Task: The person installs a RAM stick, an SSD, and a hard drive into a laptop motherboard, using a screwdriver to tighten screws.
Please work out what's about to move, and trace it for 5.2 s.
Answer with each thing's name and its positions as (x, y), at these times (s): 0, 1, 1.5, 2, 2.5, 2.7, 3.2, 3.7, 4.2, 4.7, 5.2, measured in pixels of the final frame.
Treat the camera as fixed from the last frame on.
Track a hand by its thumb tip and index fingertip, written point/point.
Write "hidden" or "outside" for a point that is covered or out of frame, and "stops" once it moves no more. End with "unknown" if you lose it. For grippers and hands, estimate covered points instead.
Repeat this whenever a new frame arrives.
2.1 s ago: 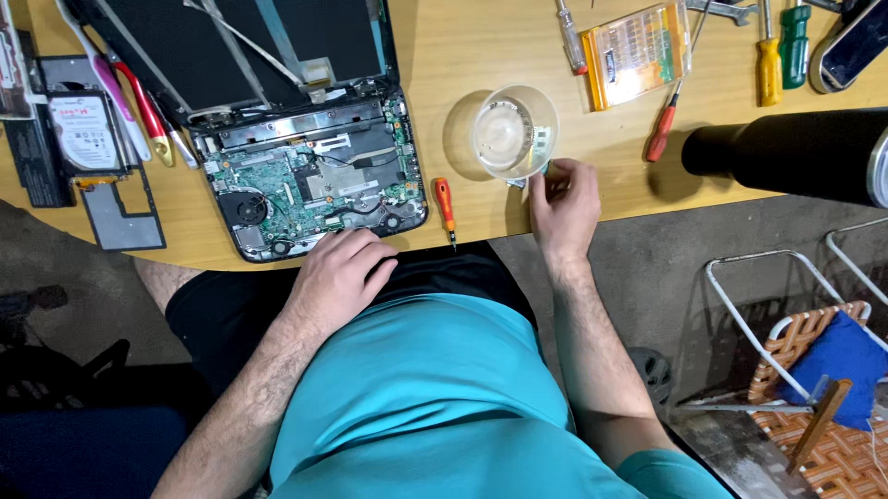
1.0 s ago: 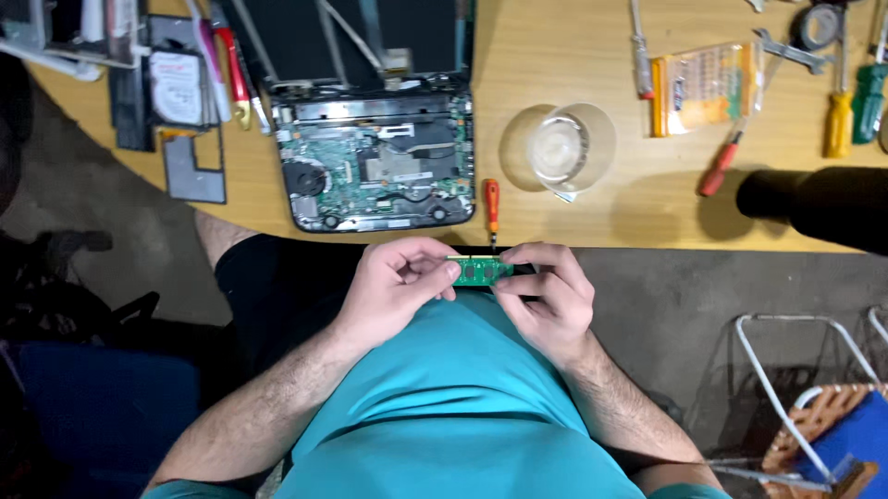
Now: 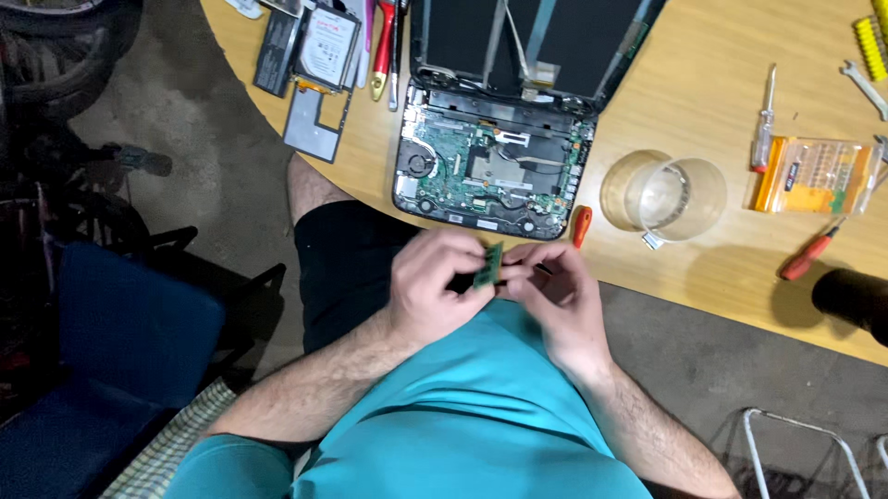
green RAM stick: (490, 266) (459, 238) (441, 171) (443, 134) (442, 125) stops
left hand: (506, 272)/(483, 270) (432, 243)/(439, 242) (420, 188)/(416, 175) (421, 139)/(417, 129) (421, 137)/(418, 129) (422, 138)/(419, 130) (422, 133)/(419, 125) (421, 131)/(404, 92) (422, 134)/(404, 94) stops
right hand: (511, 278)/(524, 265) (483, 250)/(498, 228) (464, 181)/(470, 168) (460, 158)/(464, 144) (460, 142)/(458, 137) (462, 139)/(458, 135) (464, 139)/(460, 135) (462, 139)/(469, 143) stops

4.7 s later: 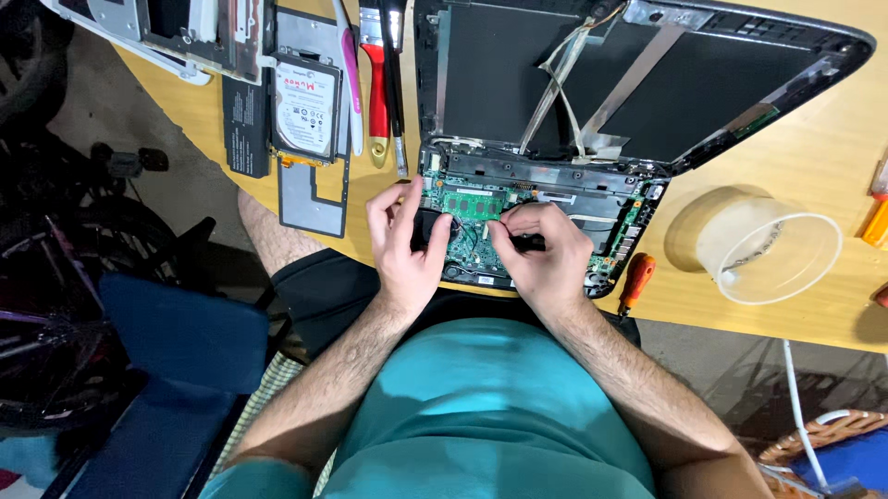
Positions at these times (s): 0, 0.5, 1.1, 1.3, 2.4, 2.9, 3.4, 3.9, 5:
left hand: (446, 213)/(419, 179) (446, 213)/(420, 178) (445, 211)/(414, 175) (445, 213)/(416, 174) (444, 214)/(418, 178) (444, 211)/(428, 202) (444, 238)/(440, 203) (450, 241)/(445, 205) (549, 332)/(550, 335)
right hand: (495, 217)/(509, 228) (495, 217)/(513, 226) (494, 217)/(511, 226) (497, 216)/(511, 224) (487, 259)/(490, 219) (483, 284)/(486, 225) (494, 288)/(504, 214) (490, 295)/(502, 215) (735, 299)/(765, 293)

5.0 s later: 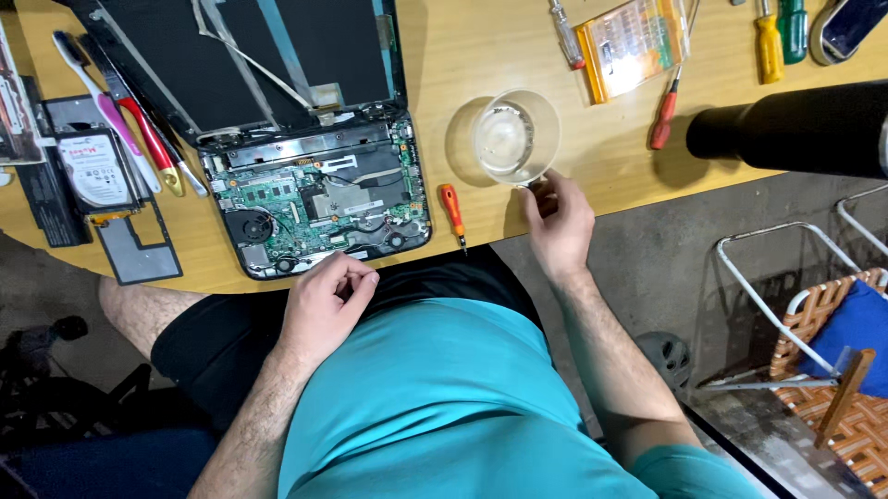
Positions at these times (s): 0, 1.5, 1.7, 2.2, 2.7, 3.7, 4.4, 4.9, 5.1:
small card module with white label: (536, 184) (398, 315) (394, 308) (373, 323) (363, 322) (341, 261) (318, 201) stops
left hand: (370, 275)/(370, 276) (404, 331)/(396, 297) (389, 320)/(386, 290) (384, 326)/(371, 296) (380, 324)/(370, 294) (345, 264)/(352, 272) (262, 236)/(266, 239) (246, 223)/(214, 207) (254, 222)/(217, 207)
right hand: (524, 192)/(539, 176) (417, 300)/(410, 286) (411, 303)/(406, 285) (387, 320)/(391, 326) (372, 325)/(378, 329) (357, 268)/(348, 261) (334, 206)/(324, 194) (325, 203)/(317, 196) (327, 202)/(318, 197)

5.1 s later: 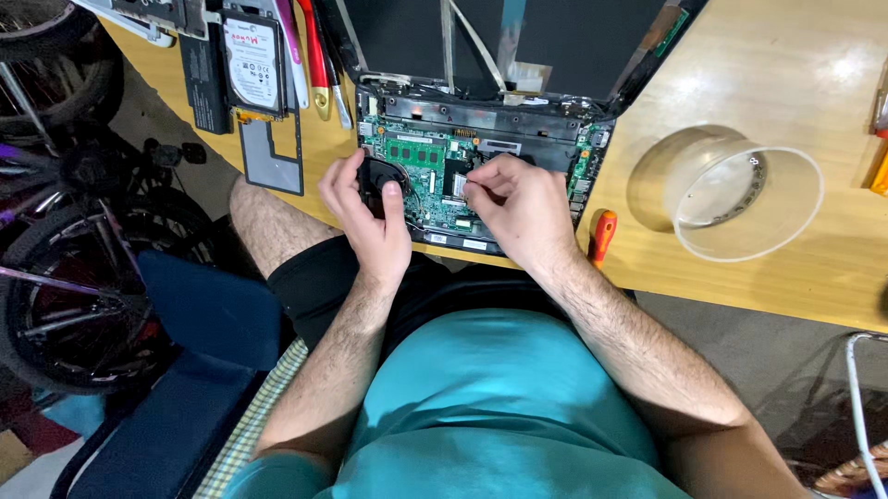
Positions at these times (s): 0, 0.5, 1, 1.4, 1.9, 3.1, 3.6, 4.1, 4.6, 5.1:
orange and red precision screwdriver: (602, 238) (602, 238) (602, 238) (602, 238) (602, 238) (602, 238) (602, 238) (602, 238) (605, 236) (733, 287)
left hand: (392, 181)/(363, 153) (397, 182)/(363, 153) (397, 179)/(363, 152) (396, 179)/(361, 152) (394, 179)/(362, 152) (460, 220)/(453, 197) (460, 214)/(459, 192) (460, 213)/(459, 194) (469, 221)/(468, 213) (520, 261)/(526, 258)
right hand: (474, 187)/(468, 179) (473, 185)/(468, 177) (479, 194)/(468, 180) (477, 187)/(468, 176) (472, 191)/(467, 179) (474, 210)/(467, 198) (473, 214)/(466, 192) (476, 238)/(472, 212) (597, 262)/(626, 256) (705, 280)/(742, 267)

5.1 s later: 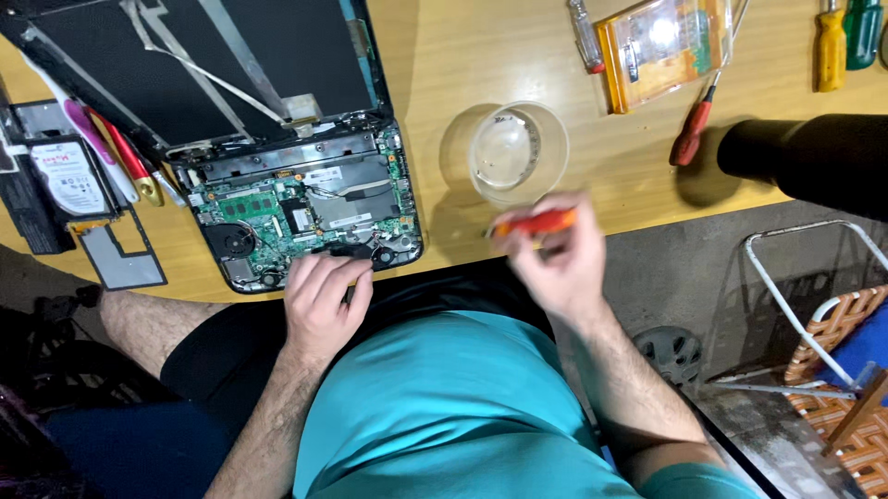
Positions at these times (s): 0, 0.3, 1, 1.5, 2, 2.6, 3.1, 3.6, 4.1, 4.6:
orange and red precision screwdriver: (536, 223) (537, 161) (562, 157) (459, 277) (430, 309) (445, 330) (481, 444) (452, 495) (446, 486) (437, 482)
left hand: (367, 268)/(370, 263) (361, 267)/(367, 266) (351, 266)/(356, 264) (413, 347)/(393, 304) (365, 393)/(356, 380) (345, 389)/(349, 387) (368, 448)/(369, 441) (349, 460)/(349, 460) (339, 450)/(338, 450) (335, 441)/(335, 442)
right hand: (503, 225)/(522, 203) (524, 163)/(540, 147) (555, 153)/(568, 140) (474, 256)/(449, 269) (442, 287)/(421, 301) (453, 330)/(442, 313) (443, 457)/(488, 420) (390, 498)/(444, 479) (390, 485)/(441, 469) (380, 476)/(425, 478)

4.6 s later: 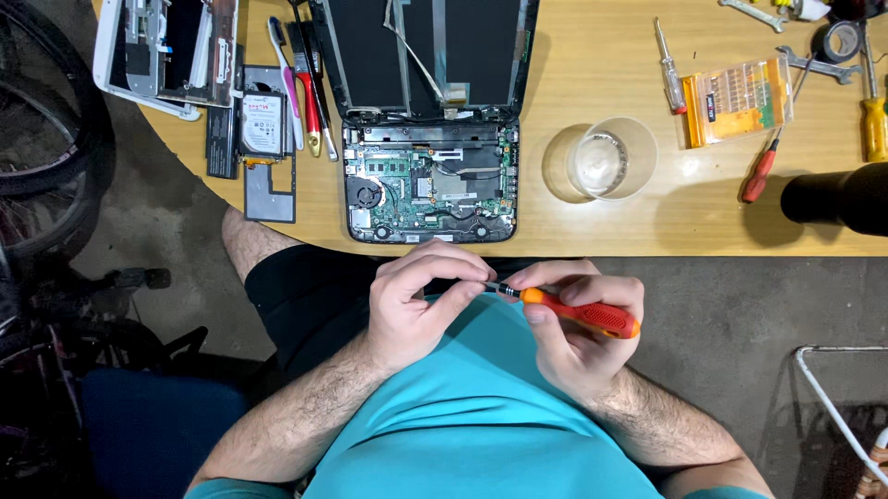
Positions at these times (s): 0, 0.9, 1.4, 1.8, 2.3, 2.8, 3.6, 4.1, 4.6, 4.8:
orange and red precision screwdriver: (576, 310) (538, 279) (523, 262) (511, 187) (481, 164) (466, 177) stops
left hand: (485, 278)/(487, 276) (452, 267)/(454, 258) (440, 246)/(444, 243) (422, 220)/(418, 211) (437, 207)/(428, 182) stops
right hand: (525, 303)/(565, 307) (497, 278)/(531, 274) (481, 262)/(513, 255) (486, 190)/(506, 182) (461, 166)/(479, 160) (446, 180)/(461, 171) stops

